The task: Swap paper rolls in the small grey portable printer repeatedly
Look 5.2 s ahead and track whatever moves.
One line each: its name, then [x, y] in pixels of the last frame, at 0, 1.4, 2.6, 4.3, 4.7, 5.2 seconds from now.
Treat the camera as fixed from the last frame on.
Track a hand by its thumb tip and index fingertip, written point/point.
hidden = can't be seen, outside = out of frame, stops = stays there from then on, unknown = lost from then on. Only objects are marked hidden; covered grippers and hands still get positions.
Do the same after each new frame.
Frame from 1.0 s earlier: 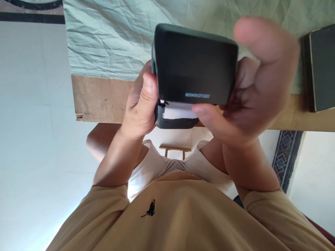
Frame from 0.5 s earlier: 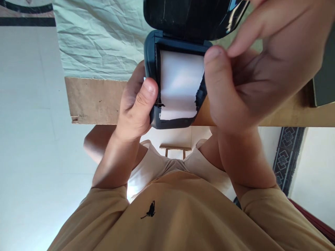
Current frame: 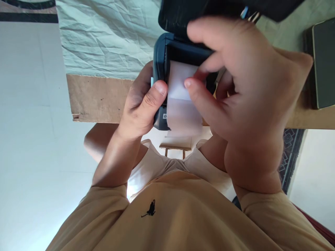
white paper roll with wide core: [184, 84] [301, 50] [263, 53] stops
white paper roll with narrow core: hidden [235, 63] [235, 63] hidden [191, 74] [186, 88]
right hand: [188, 80]/[179, 44] [270, 58]/[283, 53] unknown

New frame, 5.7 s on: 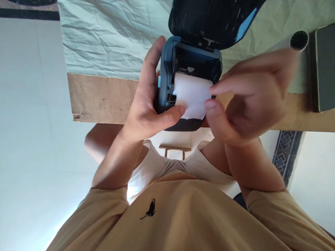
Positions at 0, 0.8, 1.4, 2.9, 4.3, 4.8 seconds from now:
small grey portable printer: [188, 84] [192, 83] [190, 84] [191, 84] [192, 86] [191, 93]
white paper roll with narrow core: [193, 91] [190, 115] [187, 116] [186, 118] [197, 87] [199, 96]
left hand: [185, 107]/[166, 36] [175, 133]/[175, 43] [179, 86]/[183, 46] [140, 61]/[171, 66] [163, 80]/[184, 74] [184, 87]/[196, 75]
right hand: [210, 105]/[208, 95] [215, 94]/[216, 51] [198, 104]/[207, 47] [204, 109]/[217, 30] [228, 71]/[223, 84] [198, 106]/[196, 83]

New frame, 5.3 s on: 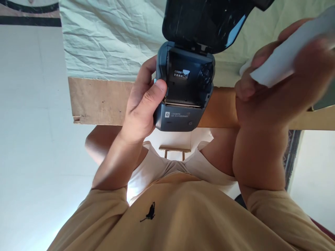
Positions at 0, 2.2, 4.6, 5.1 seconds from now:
white paper roll with wide core: [246, 68] [267, 53] [256, 59] [253, 62]
white paper roll with narrow core: [298, 47] [224, 69] stops
left hand: [149, 31]/[174, 27] [151, 87]/[175, 62] [168, 79]/[176, 64] [169, 80]/[176, 60]
right hand: [280, 53]/[251, 48] [272, 73]/[322, 9] unknown

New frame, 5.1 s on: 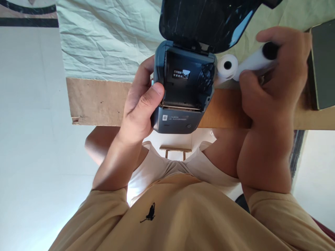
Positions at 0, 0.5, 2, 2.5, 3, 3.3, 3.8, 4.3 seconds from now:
white paper roll with wide core: [256, 61] hidden hidden [179, 96] hidden hidden hidden [175, 137]
left hand: [167, 81]/[175, 59] [177, 97]/[176, 61] [180, 111]/[178, 65] [178, 119]/[177, 66] [180, 105]/[175, 72] [166, 95]/[172, 66] [161, 105]/[170, 67] [157, 93]/[168, 68]

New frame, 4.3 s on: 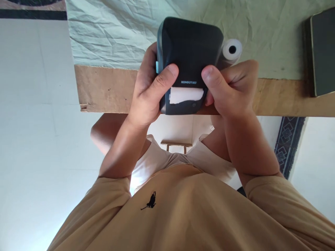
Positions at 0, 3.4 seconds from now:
small grey portable printer: [187, 66] [204, 57]
white paper roll with wide core: [186, 95] [203, 84]
left hand: [165, 71]/[174, 49] [161, 34]/[187, 39]
right hand: [200, 68]/[210, 106] [228, 62]/[230, 83]

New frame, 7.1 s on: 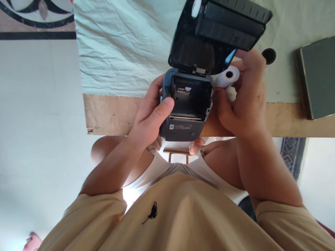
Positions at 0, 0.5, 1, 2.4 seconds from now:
white paper roll with narrow core: [226, 77] [211, 81] [188, 87] [191, 103]

